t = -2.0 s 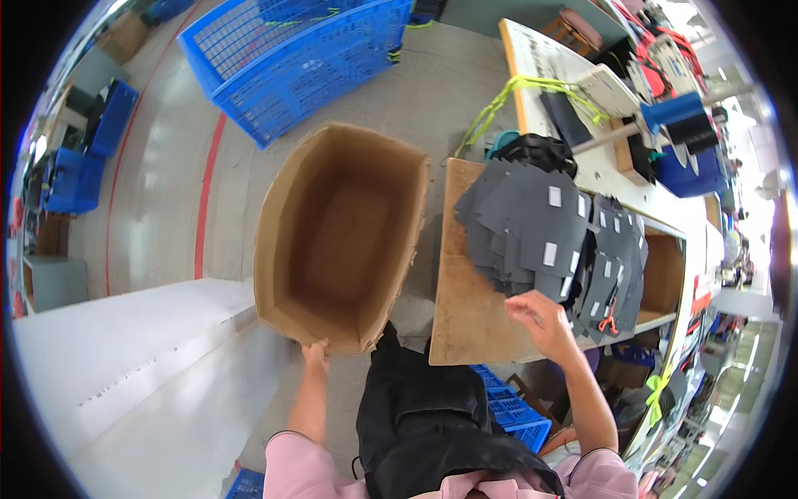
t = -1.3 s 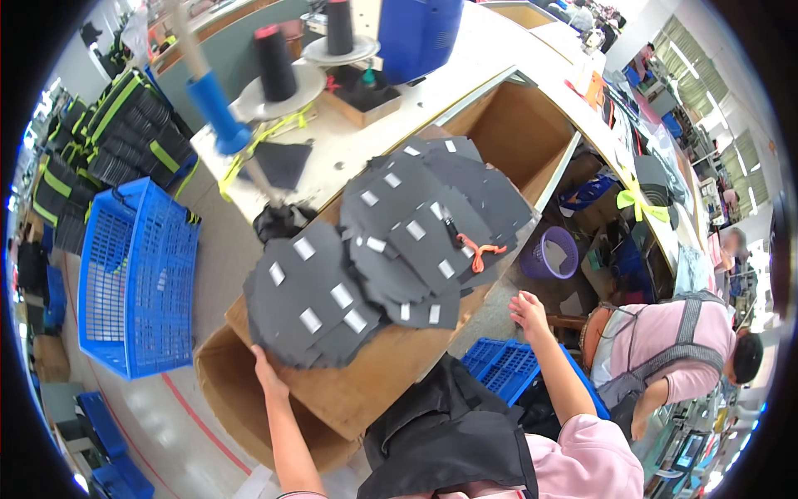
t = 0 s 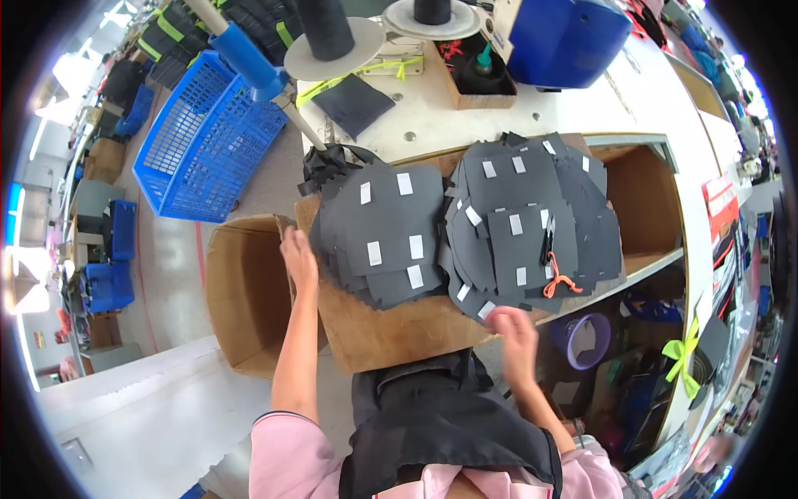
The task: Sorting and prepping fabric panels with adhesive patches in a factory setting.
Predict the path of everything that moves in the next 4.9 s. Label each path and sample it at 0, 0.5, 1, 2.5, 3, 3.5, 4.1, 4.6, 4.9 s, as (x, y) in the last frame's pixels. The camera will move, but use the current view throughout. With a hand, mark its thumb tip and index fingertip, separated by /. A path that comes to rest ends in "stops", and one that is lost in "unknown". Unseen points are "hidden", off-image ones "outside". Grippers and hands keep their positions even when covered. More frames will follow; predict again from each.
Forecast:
stack of gray fabric panels: (380, 235) (385, 234) (400, 224) (430, 219) (391, 232) (383, 237) (315, 284) (284, 329) (306, 312)
left hand: (300, 235)/(297, 233) (326, 214)/(340, 223) (348, 216)/(337, 213) (375, 203)/(384, 211) unknown
right hand: (499, 318)/(497, 309) (396, 259)/(422, 219) (413, 247)/(436, 216) (432, 239)/(444, 218) (407, 249)/(437, 216) (390, 267)/(424, 226) (291, 322)/(308, 268) (253, 350)/(245, 316) unknown

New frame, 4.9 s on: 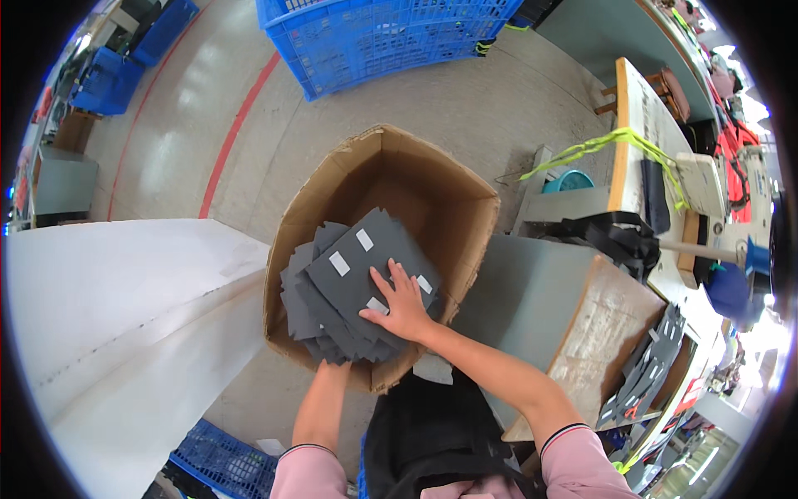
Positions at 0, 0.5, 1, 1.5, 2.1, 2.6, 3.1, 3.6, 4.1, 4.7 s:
stack of gray fabric panels: (358, 287) (385, 216) (385, 216) hidden hidden hidden hidden hidden hidden hidden
thread snips with orange cord: (643, 386) (643, 386) (643, 386) (643, 386) (639, 372) (664, 391) (655, 413) (660, 416) (658, 417) (644, 398)
gray fabric panel with white patches: (645, 387) (645, 387) (645, 387) (645, 387) (632, 374) (652, 409) (644, 417) (657, 421) (660, 419) (643, 410)
left hand: (338, 320)/(355, 318) (365, 288)/(378, 289) (368, 267)/(364, 255) (615, 393)/(618, 384) (626, 358)/(630, 337) (657, 393)/(656, 385) (655, 389)/(650, 388) (662, 405)/(658, 398) (662, 407)/(663, 393) (650, 392)/(652, 379)

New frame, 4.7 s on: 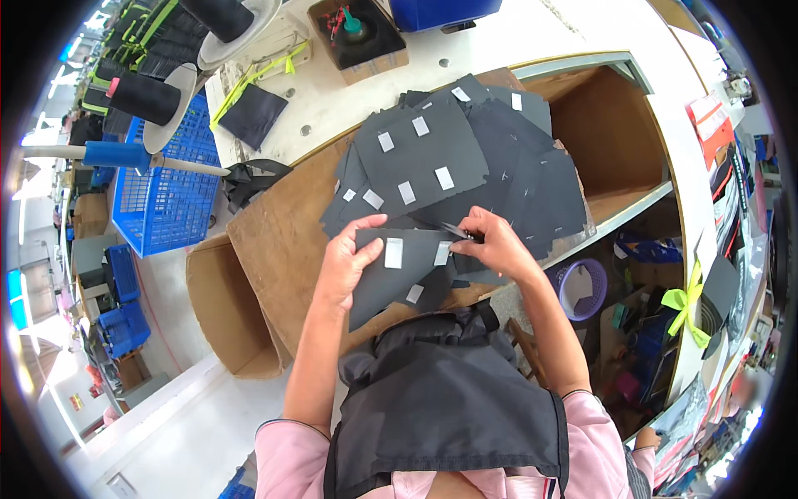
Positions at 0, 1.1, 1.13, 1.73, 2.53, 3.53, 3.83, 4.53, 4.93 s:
thread snips with orange cord: (464, 233) (454, 262) (454, 262) (460, 269) (465, 280) (458, 288) (453, 292) (461, 293) (464, 288)
gray fabric panel with white patches: (397, 271) (399, 299) (400, 299) (399, 305) (396, 316) (391, 319) (388, 325) (392, 322) (397, 320)
left hand: (383, 243)/(386, 221) (422, 259)/(423, 264) (421, 259)/(423, 264) (425, 268)/(424, 272) (430, 278)/(427, 276) (426, 285)/(426, 279) (424, 290)/(426, 287) (424, 282)/(423, 283) (421, 271)/(423, 273)
right hand: (455, 249)/(461, 238) (469, 274)/(467, 255) (469, 274)/(467, 254) (474, 279)/(473, 261) (479, 285)/(476, 271) (479, 290)/(471, 275) (475, 294)/(471, 283) (472, 299)/(470, 284) (458, 290)/(467, 275)

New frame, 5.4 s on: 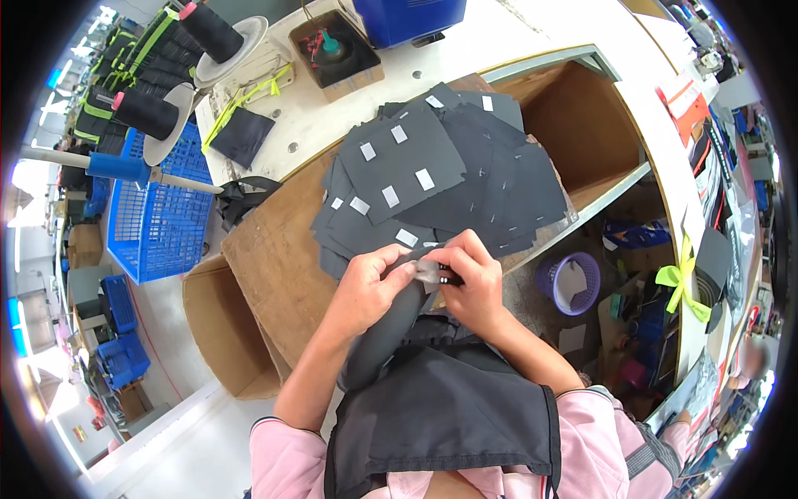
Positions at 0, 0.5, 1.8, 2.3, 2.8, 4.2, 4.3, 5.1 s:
thread snips with orange cord: (441, 278) (452, 260) (441, 276) (443, 278) (460, 262) (447, 285) (446, 284) (458, 249)
gray fabric panel with white patches: (390, 318) (388, 252) (392, 285) (394, 295) (403, 298) (395, 315) (395, 316) (331, 323)
left hand: (412, 266)/(418, 265) (351, 224)/(359, 216) (397, 244)/(397, 266) (400, 249)/(400, 271) (387, 262)/(384, 263) (410, 279)/(413, 284) (409, 281)/(412, 285) (312, 287)/(311, 280)
right hand: (431, 269)/(429, 255) (444, 244)/(419, 252) (439, 287)/(440, 263) (441, 286)/(443, 268) (449, 274)/(455, 263) (451, 294)/(449, 272) (451, 294)/(449, 273) (451, 247)/(457, 233)

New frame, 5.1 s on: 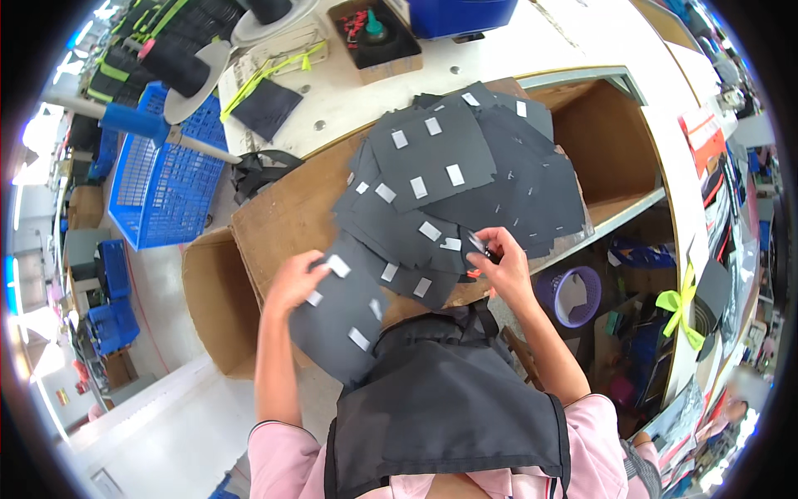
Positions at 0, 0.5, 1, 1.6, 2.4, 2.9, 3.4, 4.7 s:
thread snips with orange cord: (483, 248) (504, 170) (540, 210) (477, 261) (483, 243) (483, 241) (491, 291) (497, 273)
gray fabric panel with white patches: (340, 309) (309, 279) stops
gray fabric panel with white patches: (433, 153) (435, 153) (440, 256) (433, 269) (425, 264) (452, 272) (414, 298) (417, 297)
left hand: (326, 270)/(324, 263) (300, 245)/(280, 221) (452, 240)/(446, 219) (427, 241)/(424, 223) (420, 237)/(418, 211) (442, 257)/(447, 210) (440, 265)/(441, 271) (431, 251)/(437, 257)
right hand: (475, 246)/(483, 232) (485, 169)/(501, 167) (511, 205)/(517, 191) (469, 267)/(479, 247) (475, 257)/(479, 240) (464, 257)/(458, 253) (481, 295)/(488, 270) (479, 278)/(489, 258)

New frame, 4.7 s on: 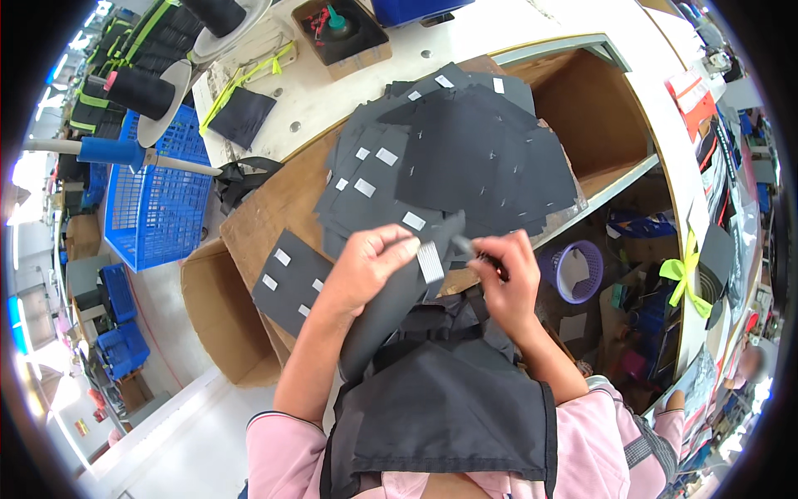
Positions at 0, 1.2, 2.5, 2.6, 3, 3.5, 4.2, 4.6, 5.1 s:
thread snips with orange cord: (485, 258) (471, 262) (460, 242) (457, 230) (463, 270) (448, 267) (497, 226) (446, 214) (449, 213)
gray fabric panel with white patches: (399, 289) (435, 272) (439, 296) (422, 294) (402, 292) (396, 303) (320, 283) (295, 288) (295, 288)
left hand: (413, 241)/(420, 247) (415, 225)/(414, 231) (437, 280)/(433, 260) (426, 269)/(423, 263) (418, 257)/(424, 257) (420, 263)/(419, 274) (306, 263)/(299, 259) (325, 230)/(293, 198) (392, 212)/(402, 174)
right hand: (467, 265)/(475, 243) (459, 267)/(472, 235) (441, 260)/(448, 257) (445, 251)/(453, 238) (465, 280)/(467, 256) (467, 279)/(459, 260) (480, 240)/(491, 219) (452, 216)/(450, 184) (457, 213)/(459, 191)

